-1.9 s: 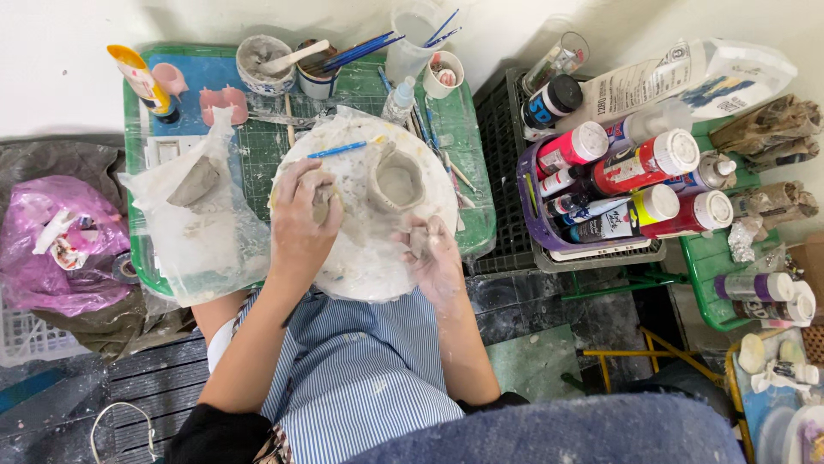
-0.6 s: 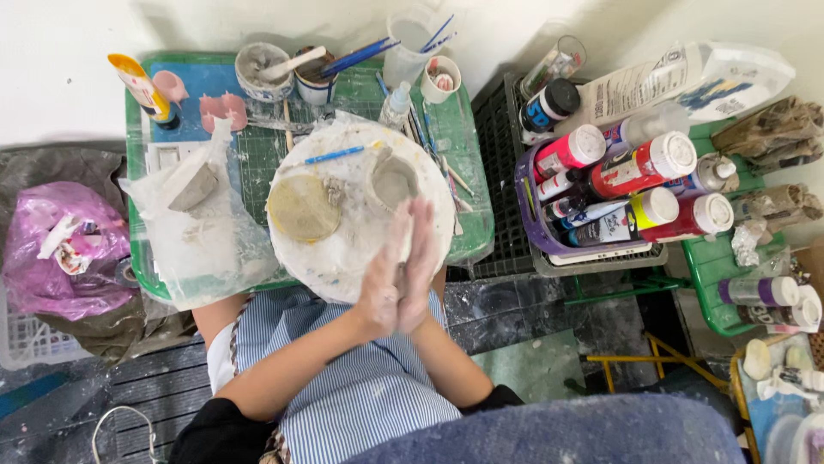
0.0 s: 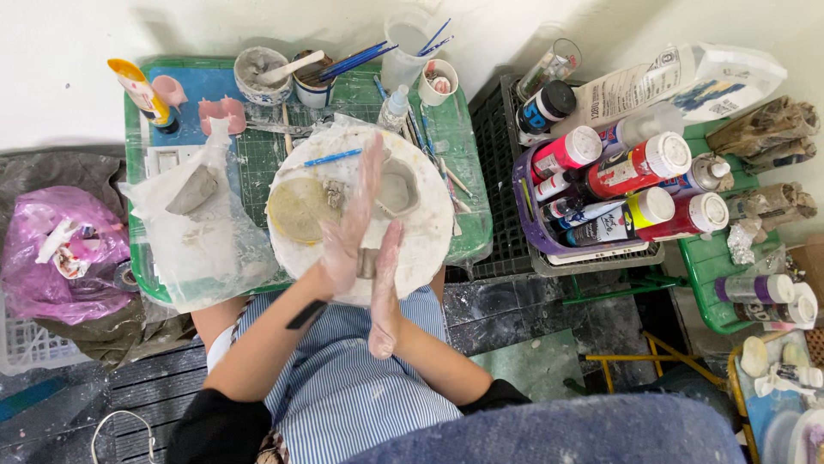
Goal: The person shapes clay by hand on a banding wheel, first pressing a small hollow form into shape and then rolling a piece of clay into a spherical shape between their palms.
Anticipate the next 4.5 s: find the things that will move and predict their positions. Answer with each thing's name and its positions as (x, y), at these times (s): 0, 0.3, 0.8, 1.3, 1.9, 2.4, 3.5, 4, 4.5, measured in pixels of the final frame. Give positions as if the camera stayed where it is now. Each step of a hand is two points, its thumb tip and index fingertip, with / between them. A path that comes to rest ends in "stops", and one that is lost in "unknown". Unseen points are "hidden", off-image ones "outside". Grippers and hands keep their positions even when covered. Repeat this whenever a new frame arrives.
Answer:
grey clay coil: (367, 263) (404, 268) hidden hidden (364, 269) (325, 267) hidden (375, 297) hidden
left hand: (376, 236)/(379, 161) (380, 266)/(386, 210) (351, 256)/(388, 228) (328, 258)/(356, 191) (352, 302)/(344, 229) (326, 274)/(310, 229) (402, 297)/(394, 226) (376, 260)/(358, 197) (374, 264)/(342, 196)
right hand: (403, 291)/(412, 209) (421, 305)/(439, 190) (350, 382)/(375, 277) (372, 327)/(387, 221) (373, 262)/(408, 166) (342, 292)/(349, 253) (402, 257)/(433, 203) (395, 274)/(420, 221) (373, 307)/(396, 233)

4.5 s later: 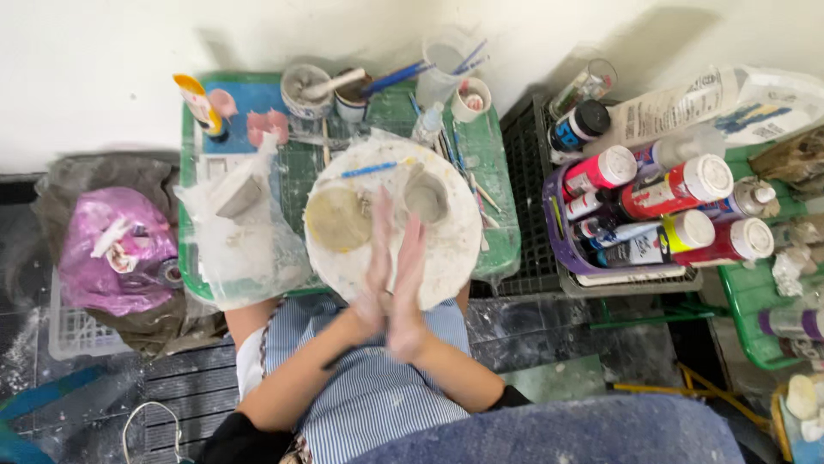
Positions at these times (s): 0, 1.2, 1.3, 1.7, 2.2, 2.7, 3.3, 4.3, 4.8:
grey clay coil: hidden (419, 286) (420, 286) (413, 257) (423, 286) (452, 272) (457, 269) (458, 246) (463, 248)
round white banding wheel: (393, 226) (393, 226) (393, 226) (393, 226) (393, 226) (393, 226) (385, 217) stops
left hand: (401, 264)/(373, 198) (421, 304)/(411, 283) (423, 306)/(413, 276) (396, 278)/(390, 259) (420, 307)/(410, 280) (358, 243)/(349, 222) (359, 213)/(358, 183) (414, 259)/(380, 191) (411, 245)/(388, 167)
right hand: (397, 306)/(422, 236) (492, 230)/(470, 274) (498, 236)/(476, 279) (424, 252)/(414, 242) (482, 240)/(470, 267) (512, 232)/(486, 253) (492, 247)/(461, 261) (475, 218)/(453, 229) (480, 219)/(460, 225)

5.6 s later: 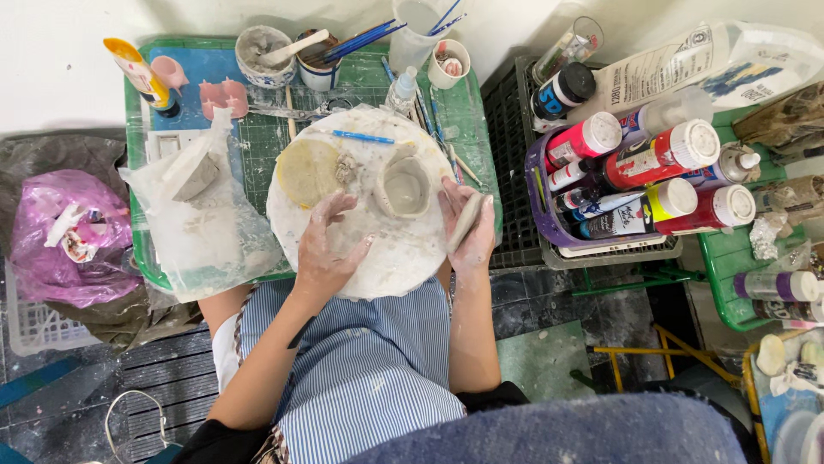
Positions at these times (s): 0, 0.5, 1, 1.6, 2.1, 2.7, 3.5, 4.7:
small hollow grey clay form: (403, 184) (403, 184) (403, 184) (403, 184) (403, 184) (403, 184) (403, 184) (401, 203)
grey clay coil: (465, 222) (480, 218) (432, 245) (419, 222) (425, 200) (454, 223) (442, 238) hidden
left hand: (369, 240)/(337, 192) (358, 235)/(350, 206) (402, 268)/(405, 252) (389, 239)/(385, 217) (417, 242)/(403, 228) (436, 264)/(419, 240) (355, 196)/(342, 148) (371, 219)/(392, 185)
right hand: (490, 198)/(463, 192) (517, 194)/(494, 186) (460, 234)/(442, 220) (445, 228)/(449, 212) (445, 179)/(434, 165) (460, 211)/(483, 180) (457, 218)/(447, 216) (376, 231)/(397, 165)

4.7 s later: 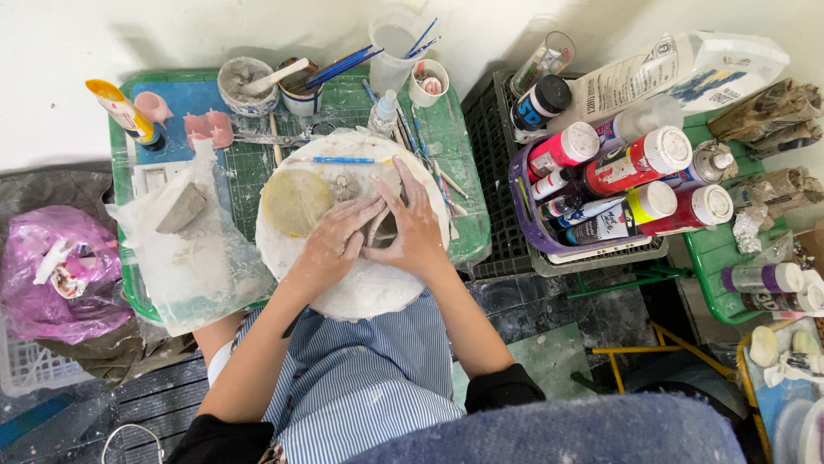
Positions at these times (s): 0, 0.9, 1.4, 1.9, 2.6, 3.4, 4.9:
small hollow grey clay form: (384, 219) (387, 206) (401, 210) (460, 212) (383, 265) (371, 268) (396, 285)
left hand: (356, 236)/(375, 202) (335, 225)/(352, 202) (340, 231)/(357, 204) (363, 233)/(362, 204) (381, 282)/(369, 235) (362, 253)/(357, 251) (405, 296)/(390, 296)
right hand: (361, 248)/(378, 182) (368, 208)/(387, 191) (393, 209)/(407, 196) (517, 210)/(472, 182) (411, 276)/(382, 212) (395, 244)/(376, 238) (417, 229)/(408, 264)

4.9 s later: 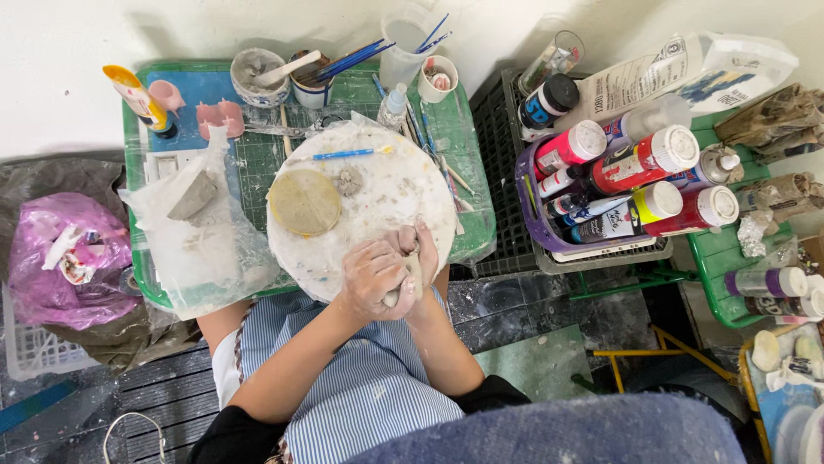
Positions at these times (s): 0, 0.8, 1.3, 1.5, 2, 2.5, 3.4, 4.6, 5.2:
small hollow grey clay form: (403, 271) (397, 236) (396, 262) (394, 270) (452, 236) (428, 224) (420, 239) (394, 258) (323, 240)
small grey clay scrap: (349, 182) (349, 182) (349, 182) (349, 182) (381, 210) (415, 241) (405, 257) hidden hidden
left hand: (412, 282)/(397, 281) (373, 296)/(371, 265) (416, 278)/(409, 264) (418, 289)/(407, 281) (360, 201)/(359, 155) (425, 259)/(417, 232) (403, 251)/(410, 215) (415, 271)/(396, 236) (297, 233)/(319, 223)
right hand: (424, 218)/(415, 252) (435, 226)/(405, 193) (415, 231)/(388, 239) (401, 232)/(388, 255) (495, 221)/(462, 206) (475, 245)/(424, 209) (410, 251)/(409, 221) (427, 201)/(417, 226) (381, 247)/(380, 194)

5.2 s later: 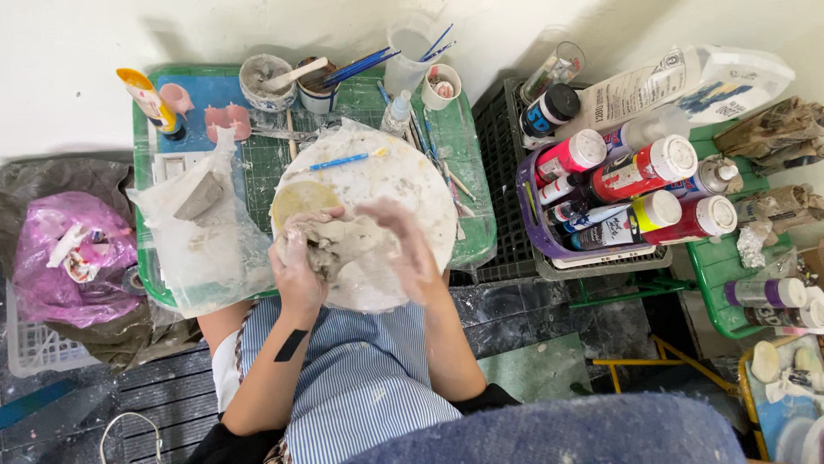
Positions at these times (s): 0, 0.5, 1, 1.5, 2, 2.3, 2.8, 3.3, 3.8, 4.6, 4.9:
small hollow grey clay form: (330, 241) (349, 247) (358, 249) (359, 254) (349, 251) (301, 231) (367, 172) (379, 187) (361, 184) stops
small grey clay ball: hidden hidden hidden hidden (397, 245) (422, 229) (440, 222) (441, 234) (420, 256) (364, 278) (393, 279)
left hand: (304, 234)/(326, 224) (322, 242)/(351, 232) (346, 250)/(350, 229) (352, 251)/(358, 233) (303, 241)/(335, 229) (236, 227)/(289, 200) (393, 186)/(379, 153) (392, 210)/(398, 186) (374, 246)/(388, 226) (334, 251)/(349, 195) (388, 287)/(380, 217)
right hand: (386, 248)/(386, 196) (375, 250)/(369, 220) (370, 236)/(378, 225) (367, 245)/(380, 235) (415, 223)/(405, 217) (442, 218)/(432, 213) (457, 209)/(446, 205) (464, 203)/(450, 220) (453, 225)/(433, 246) (400, 250)/(394, 205) (409, 267)/(414, 194)

